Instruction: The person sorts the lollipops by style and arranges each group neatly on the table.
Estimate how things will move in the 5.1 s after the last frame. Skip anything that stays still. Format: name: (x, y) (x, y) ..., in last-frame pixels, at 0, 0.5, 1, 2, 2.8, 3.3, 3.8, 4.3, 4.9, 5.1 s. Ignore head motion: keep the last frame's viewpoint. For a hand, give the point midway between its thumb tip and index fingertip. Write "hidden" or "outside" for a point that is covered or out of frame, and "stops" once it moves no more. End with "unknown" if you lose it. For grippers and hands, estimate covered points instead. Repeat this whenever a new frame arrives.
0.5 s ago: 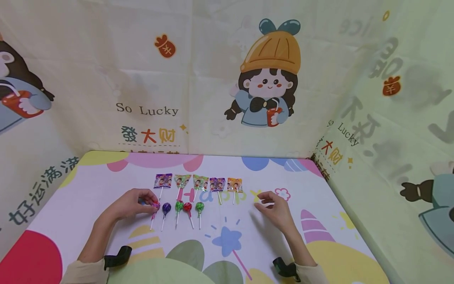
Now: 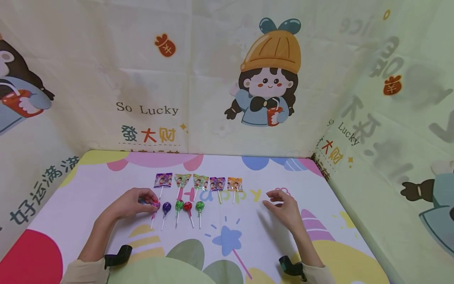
purple round lollipop: (278, 211) (278, 211) (278, 211) (277, 209) (277, 207) (273, 206) (267, 203) (260, 202) (251, 201) (249, 201)
right hand: (267, 200) (273, 200) (277, 204) (276, 210) (274, 208) (270, 206) (263, 204) (257, 203) (248, 202) (246, 202)

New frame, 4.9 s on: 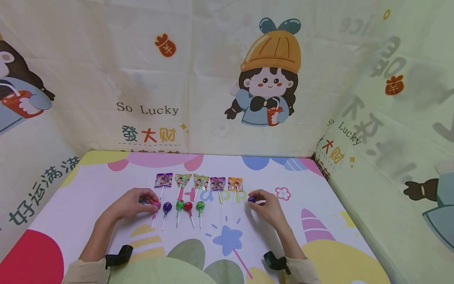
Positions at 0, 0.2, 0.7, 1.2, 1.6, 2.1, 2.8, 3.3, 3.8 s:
purple round lollipop: (252, 201) (250, 201) (242, 201) (234, 203) (230, 204) (224, 206) (216, 206) (212, 206) hidden
right hand: (248, 201) (246, 201) (238, 202) (230, 203) (226, 204) (219, 206) (211, 206) (207, 205) unknown

